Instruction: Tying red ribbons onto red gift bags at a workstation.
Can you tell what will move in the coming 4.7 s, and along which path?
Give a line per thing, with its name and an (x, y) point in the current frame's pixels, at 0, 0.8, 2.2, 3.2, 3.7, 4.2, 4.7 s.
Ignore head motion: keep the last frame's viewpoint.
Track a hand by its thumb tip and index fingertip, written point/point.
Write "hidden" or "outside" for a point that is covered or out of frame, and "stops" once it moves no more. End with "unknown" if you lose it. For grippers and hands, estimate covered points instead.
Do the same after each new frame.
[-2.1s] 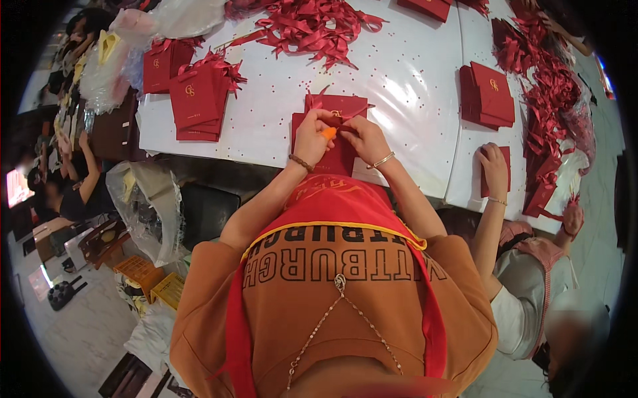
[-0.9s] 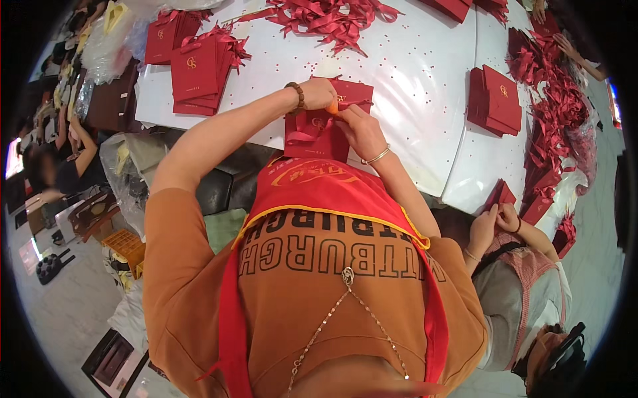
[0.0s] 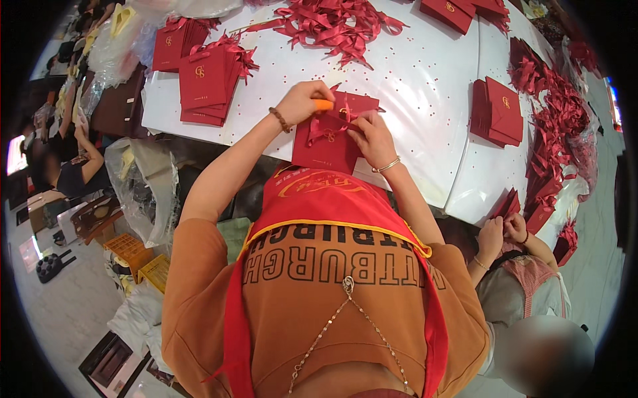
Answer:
orange-handled hook tool: (322, 104) (322, 55) (233, 36) (227, 54) (312, 100) (330, 124) (334, 124)
red gift bag: (326, 142) (321, 131) (199, 74) stops
red gift bag: (359, 104) (359, 104) (334, 119) (334, 124) (338, 146) (346, 147) (348, 147)
red satin ribbon: (321, 131) (329, 108) (197, 50) (197, 50) (197, 50) (197, 50) hidden
red satin ribbon: hidden hidden (265, 23) (264, 60) (264, 109) (277, 124) (281, 124)
left hand: (331, 103)/(333, 99) (327, 52)/(327, 57) (236, 35)/(238, 28) (236, 48)/(242, 42) (316, 95)/(322, 89) (332, 121)/(329, 119) (337, 120)/(338, 116)
right hand: (352, 132)/(353, 123) (343, 129)/(357, 102) (351, 108)/(351, 103) (331, 114)/(339, 94) (344, 126)/(346, 111) (345, 122)/(345, 114) (343, 125)/(345, 116)

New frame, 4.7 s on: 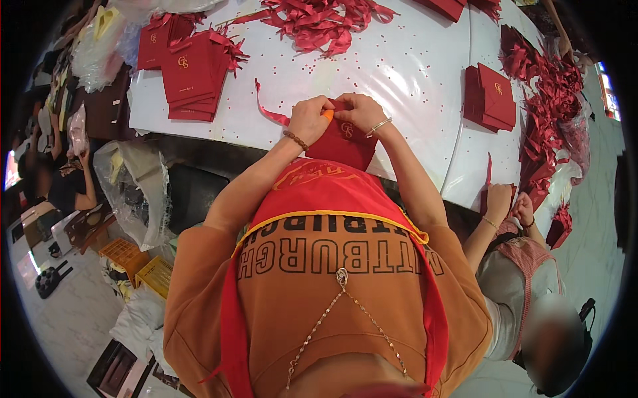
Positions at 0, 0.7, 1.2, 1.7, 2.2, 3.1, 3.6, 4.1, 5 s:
orange-handled hook tool: (327, 114) (315, 110) (321, 109) (323, 108) (317, 105) (254, 86) (291, 82) (300, 89) (330, 120)
red gift bag: (344, 137) (335, 132) (335, 134) (334, 136) (327, 139) (332, 133) (329, 133) (331, 132) (325, 137)
red satin ribbon: (273, 116) (266, 116) (267, 117) (267, 116) (264, 114) (288, 104) (305, 115) (318, 115) (304, 92)
left hand: (330, 110)/(330, 106) (318, 108)/(320, 104) (323, 105)/(324, 103) (322, 104)/(322, 94) (319, 102)/(309, 97) (254, 80)/(244, 84) (297, 82)/(290, 83) (305, 88)/(302, 89) (332, 117)/(332, 113)
right hand: (336, 115)/(337, 106) (332, 110)/(328, 100) (332, 112)/(330, 99) (331, 111)/(328, 98) (328, 115)/(333, 109) (333, 110)/(337, 103) (326, 110)/(331, 102) (355, 121)/(358, 108) (344, 121)/(347, 112)

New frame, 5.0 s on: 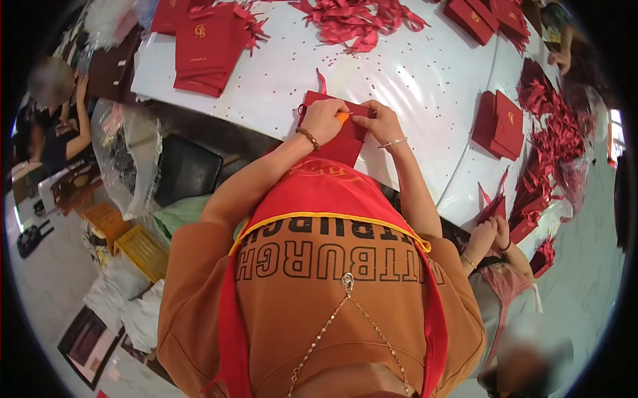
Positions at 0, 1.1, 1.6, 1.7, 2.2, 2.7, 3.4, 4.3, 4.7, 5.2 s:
orange-handled hook tool: (342, 117) (350, 114) (350, 116) (348, 117) (346, 113) (348, 114) (344, 102) (341, 89) (339, 103) (325, 76)
red satin ribbon: (321, 84) (330, 80) (329, 81) (329, 81) (326, 79) (329, 80) (312, 121) (317, 137) (317, 135) (320, 133)
left hand: (344, 114)/(345, 110) (351, 114)/(356, 102) (349, 113)/(355, 104) (350, 114)/(356, 105) (348, 112)/(353, 108) (350, 112)/(356, 105) (346, 104)/(336, 104) (343, 94)/(339, 97) (340, 110)/(337, 109) (331, 79)/(330, 83)

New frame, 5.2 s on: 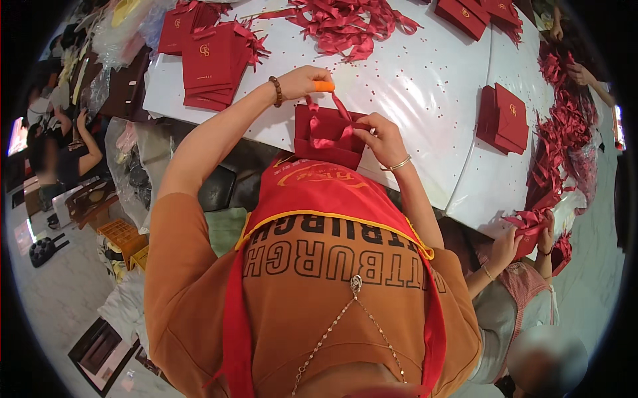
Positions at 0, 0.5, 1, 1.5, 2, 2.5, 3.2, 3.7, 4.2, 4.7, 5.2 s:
orange-handled hook tool: (324, 86) (318, 49) (334, 56) (348, 62) outside (188, 9) (340, 115) (334, 108) stops
red gift bag: (328, 137) (325, 132) (337, 115) (359, 135) (361, 135) (358, 138) (356, 138) (349, 136) stops
red satin ribbon: (324, 141) (330, 113) (367, 72) (351, 80) stops
red satin ribbon: hidden hidden hidden hidden outside (265, 49) (272, 123) (269, 121) stops
left hand: (330, 88)/(329, 92) (330, 46)/(331, 51) (353, 102)/(361, 90) (346, 58)/(345, 55) outside (192, 3)/outside (342, 113)/(343, 109) (337, 105)/(339, 101) stops
right hand: (357, 131)/(359, 124) (350, 134)/(352, 120) (369, 111)/(375, 98) (384, 115)/(385, 114) (351, 104)/(352, 99) (353, 110)/(354, 101) (354, 117)/(358, 106) (346, 115)/(347, 99) stops

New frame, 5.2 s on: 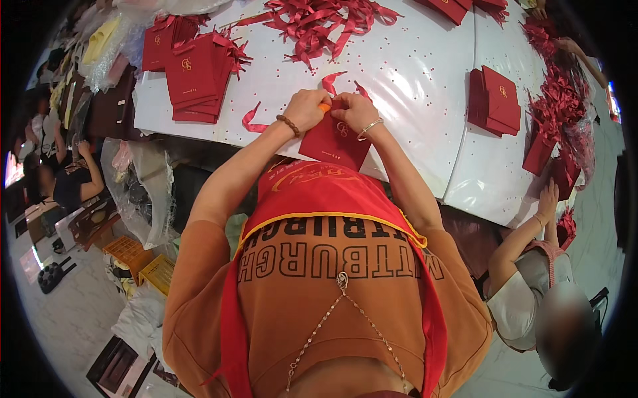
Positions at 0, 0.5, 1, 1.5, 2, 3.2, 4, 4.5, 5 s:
orange-handled hook tool: (325, 106) (323, 108) (326, 108) (325, 112) (322, 112) (322, 107) (255, 103) (274, 91) (329, 98)
red satin ribbon: (255, 127) (254, 127) (256, 127) (257, 129) (257, 128) (285, 131) (293, 116) (299, 119) (315, 121)
left hand: (326, 105)/(327, 102) (325, 106)/(326, 104) (327, 106)/(325, 102) (327, 106)/(324, 103) (324, 108)/(325, 105) (321, 111)/(310, 110) (262, 96)/(249, 108) (276, 91)/(270, 92) (332, 99)/(335, 95)
right hand: (333, 113)/(335, 102) (334, 114)/(336, 101) (336, 114)/(337, 101) (335, 113)/(336, 100) (335, 113)/(335, 101) (328, 122)/(332, 118) (336, 113)/(343, 106) (335, 115)/(340, 104) (357, 124)/(361, 112)

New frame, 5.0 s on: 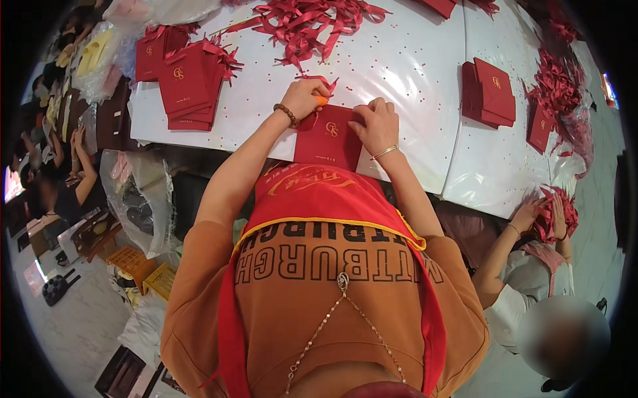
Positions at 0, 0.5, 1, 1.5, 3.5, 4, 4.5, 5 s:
orange-handled hook tool: (321, 99) (335, 121) (337, 123) (339, 123) (330, 108) (318, 75) (313, 86) (336, 95)
red gift bag: (329, 137) (326, 138) (325, 140) (326, 139) (315, 138) stops
red satin ribbon: (308, 123) (311, 76) (312, 77) (311, 78) (308, 131) (315, 127) stops
left hand: (324, 100)/(327, 96) (340, 118)/(341, 111) (338, 118)/(339, 109) (341, 121)/(340, 112) (332, 116)/(326, 115) (326, 76)/(317, 79) (317, 87)/(324, 79) (336, 101)/(322, 102)
right hand: (351, 124)/(354, 111) (346, 123)/(352, 112) (346, 123)/(350, 112) (349, 125)/(352, 116) (337, 123)/(336, 115) (340, 125)/(341, 118) (338, 126)/(339, 114) (336, 122)/(337, 110)

